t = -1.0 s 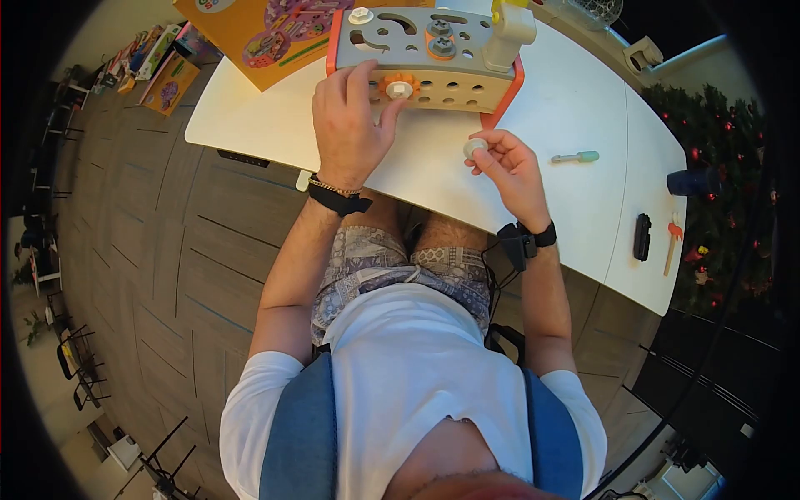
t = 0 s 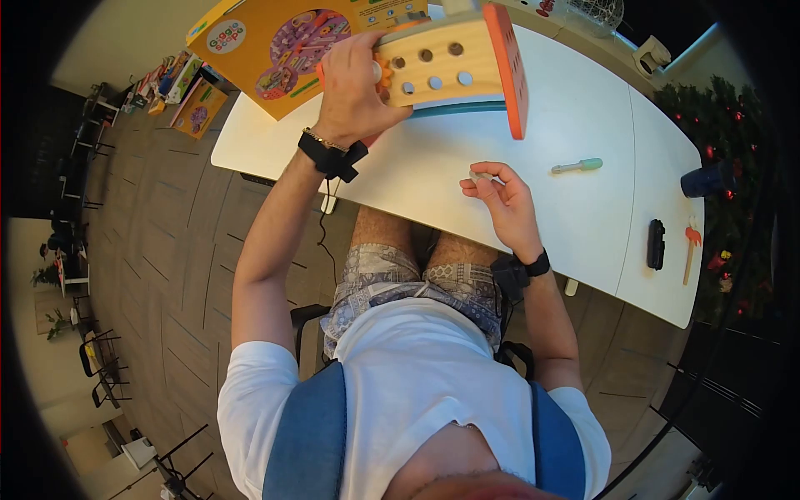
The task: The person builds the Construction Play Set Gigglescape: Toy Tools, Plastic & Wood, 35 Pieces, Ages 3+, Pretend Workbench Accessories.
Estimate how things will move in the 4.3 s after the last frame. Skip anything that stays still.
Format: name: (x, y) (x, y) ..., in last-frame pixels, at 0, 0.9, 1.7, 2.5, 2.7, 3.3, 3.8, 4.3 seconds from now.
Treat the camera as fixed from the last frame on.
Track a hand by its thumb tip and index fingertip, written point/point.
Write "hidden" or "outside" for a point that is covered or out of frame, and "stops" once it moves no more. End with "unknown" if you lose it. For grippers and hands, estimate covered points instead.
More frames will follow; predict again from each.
toy workbench with orange ends: (438, 65) (484, 136) (463, 150) (473, 150) (479, 161) (424, 171) (455, 147) (476, 85)
gray plastic toy nut: (480, 176) (460, 176) (442, 182) hidden hidden hidden hidden hidden
left hand: (407, 97)/(385, 33) (450, 179)/(429, 129) (439, 202)/(420, 147) (443, 218)/(423, 155) (447, 233)/(428, 167) (420, 212)/(378, 121) (408, 182)/(381, 107) (454, 199)/(420, 119)
right hand: (473, 182)/(471, 165) (459, 191)/(458, 168) (446, 196)/(435, 191) (421, 198)/(424, 200) (442, 210)/(427, 194) (611, 165)/(565, 150) (581, 158)/(549, 134) (515, 145)/(504, 130)

